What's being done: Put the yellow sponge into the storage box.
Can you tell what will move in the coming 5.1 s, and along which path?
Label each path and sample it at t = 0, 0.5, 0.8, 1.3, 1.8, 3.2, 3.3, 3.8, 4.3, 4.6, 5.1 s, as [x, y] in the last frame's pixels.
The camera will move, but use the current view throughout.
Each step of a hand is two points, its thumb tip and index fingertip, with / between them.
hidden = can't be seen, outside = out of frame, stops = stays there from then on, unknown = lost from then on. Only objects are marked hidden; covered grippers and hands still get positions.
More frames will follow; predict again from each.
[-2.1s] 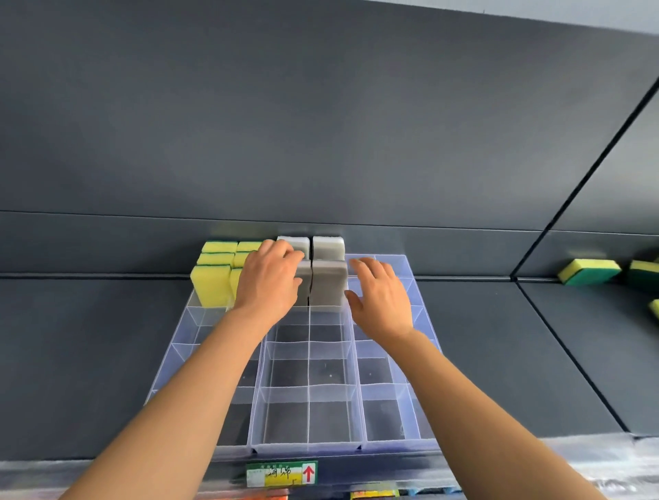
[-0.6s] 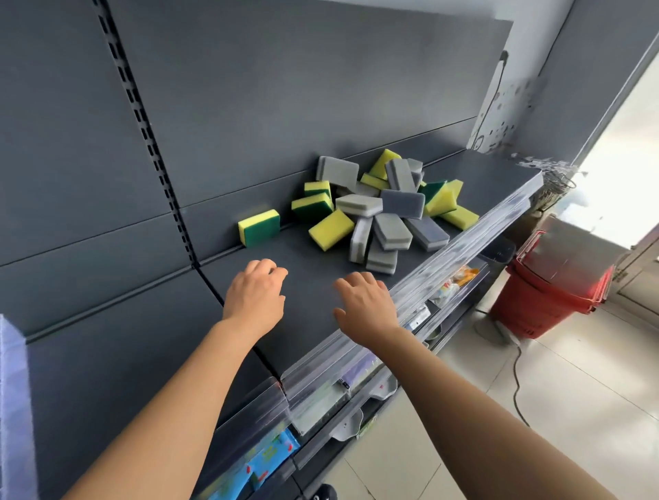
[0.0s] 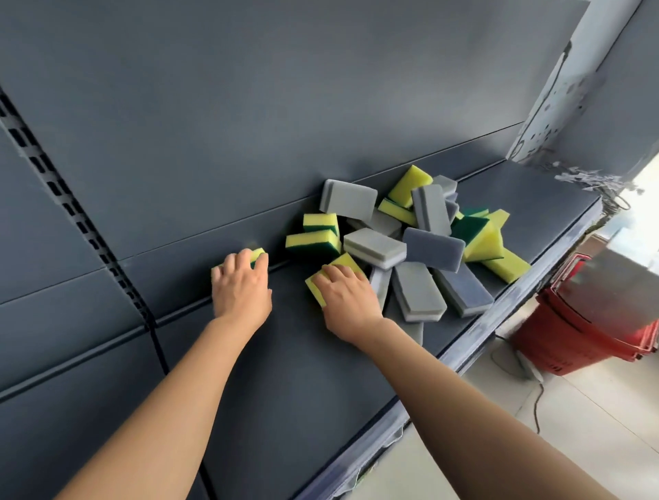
yellow sponge with green backing: [243, 262] [268, 311] [266, 352] [200, 436] outside hidden hidden hidden hidden hidden hidden
yellow sponge with green backing: [335, 278] [315, 294] [304, 300] [258, 383] outside hidden hidden outside outside outside outside
left hand: [268, 288]/[262, 254] [269, 288]/[266, 275] [274, 327]/[257, 316] [171, 433]/[161, 434] unknown
right hand: [325, 303]/[313, 277] [309, 303]/[311, 275] [293, 317]/[294, 274] [239, 361]/[233, 338] outside unknown

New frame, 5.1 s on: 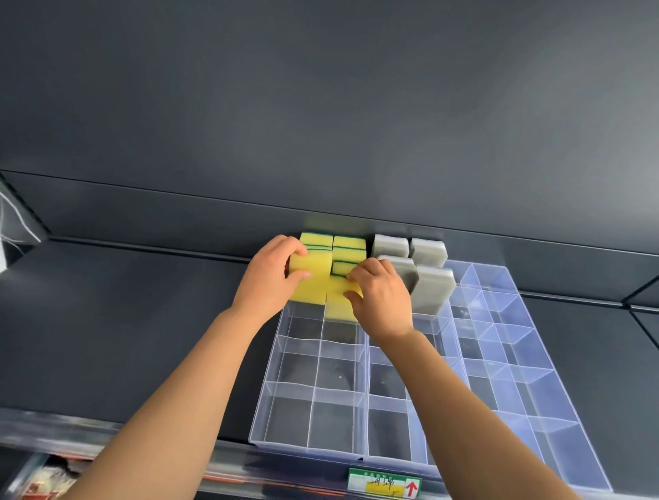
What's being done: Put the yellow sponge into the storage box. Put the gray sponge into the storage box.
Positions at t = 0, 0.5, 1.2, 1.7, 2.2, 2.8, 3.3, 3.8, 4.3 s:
yellow sponge with green backing: [311, 276] [308, 295] [313, 293] [305, 292] stops
left hand: [307, 270]/[303, 256] [300, 286]/[300, 280] [307, 280]/[311, 268] [399, 311]/[410, 297] [587, 394]/[608, 381] outside outside outside outside
right hand: [351, 292]/[352, 279] [351, 291]/[351, 277] [353, 302]/[351, 279] [461, 339]/[475, 307] outside outside outside outside outside

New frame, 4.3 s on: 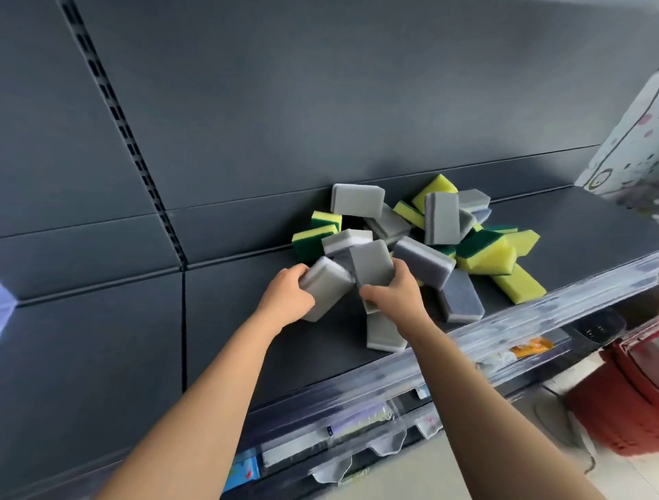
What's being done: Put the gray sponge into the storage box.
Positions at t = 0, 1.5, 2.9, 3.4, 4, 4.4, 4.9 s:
gray sponge: [325, 288] outside outside outside outside stops
gray sponge: [373, 266] outside outside outside outside outside outside
left hand: [303, 299]/[315, 283] outside outside outside outside outside outside
right hand: [360, 290]/[379, 264] outside outside outside outside outside outside

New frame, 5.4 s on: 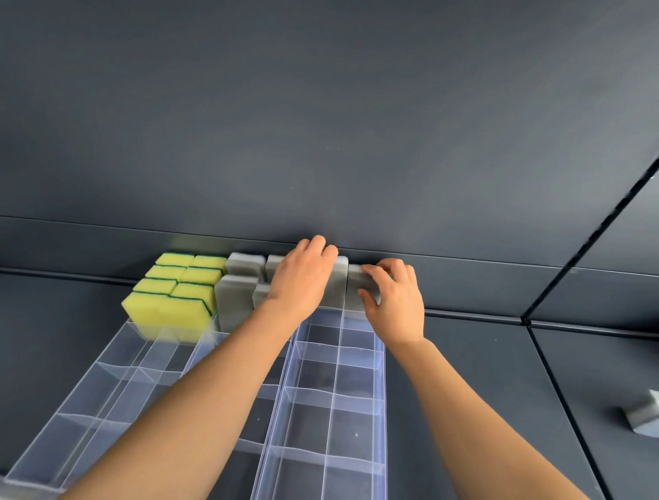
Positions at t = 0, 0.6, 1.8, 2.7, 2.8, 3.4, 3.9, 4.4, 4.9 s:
gray sponge: [646, 414] [646, 414] [646, 414] [646, 414] [646, 414] [646, 414] outside outside outside
left hand: [314, 274]/[326, 261] [305, 279]/[319, 270] [226, 300]/[238, 282] [297, 312]/[308, 291] [330, 327]/[344, 307] [594, 432]/[618, 419] outside outside outside
right hand: [364, 290]/[367, 269] [366, 294]/[369, 271] [281, 301]/[276, 288] [347, 345]/[359, 315] [385, 361]/[398, 335] outside outside outside outside

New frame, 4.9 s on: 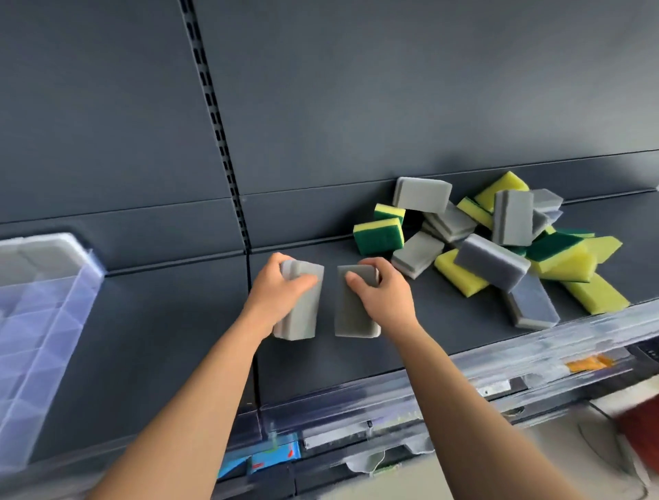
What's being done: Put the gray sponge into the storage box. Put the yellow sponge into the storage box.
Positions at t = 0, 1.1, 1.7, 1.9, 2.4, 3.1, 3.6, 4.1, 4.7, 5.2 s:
gray sponge: [299, 300] outside outside outside [8, 287] [1, 290] outside stops
gray sponge: [356, 301] [15, 268] [46, 285] [51, 286] [45, 287] [40, 284] stops
left hand: [314, 277]/[300, 271] outside outside outside outside outside [90, 293]/[105, 273] [268, 321]/[280, 302] [391, 264]/[395, 228] [399, 264]/[391, 219]
right hand: [349, 271]/[359, 261] outside/[5, 234] [43, 280]/[36, 262] [46, 278]/[45, 261] [45, 277]/[41, 260] [45, 292]/[53, 260] [157, 308]/[173, 278] [331, 336]/[343, 307] [445, 296]/[457, 276] [450, 262]/[465, 260]

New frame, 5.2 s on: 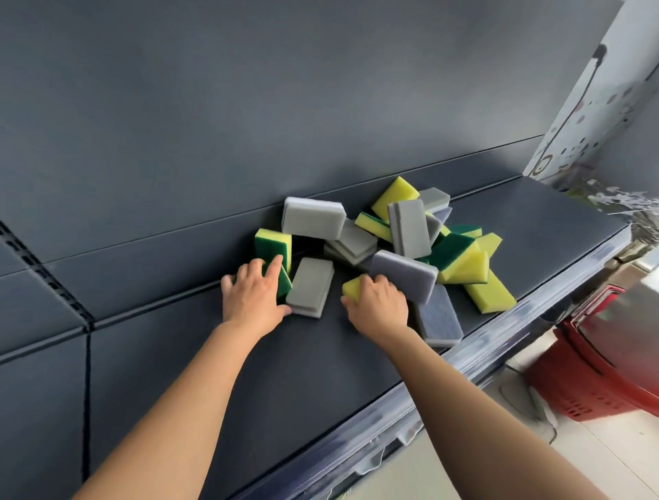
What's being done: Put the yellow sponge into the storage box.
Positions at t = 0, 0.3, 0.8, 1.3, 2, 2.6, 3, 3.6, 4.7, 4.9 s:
yellow sponge with green backing: [276, 281] [259, 310] [203, 365] outside hidden hidden hidden outside outside outside
yellow sponge with green backing: [356, 290] [342, 319] [333, 326] [134, 467] hidden hidden hidden outside outside outside
left hand: [292, 303]/[275, 252] [269, 320]/[252, 284] [226, 351]/[196, 347] outside unknown
right hand: [345, 292]/[362, 285] [325, 317]/[338, 293] [321, 298]/[330, 280] [107, 447]/[117, 397] unknown

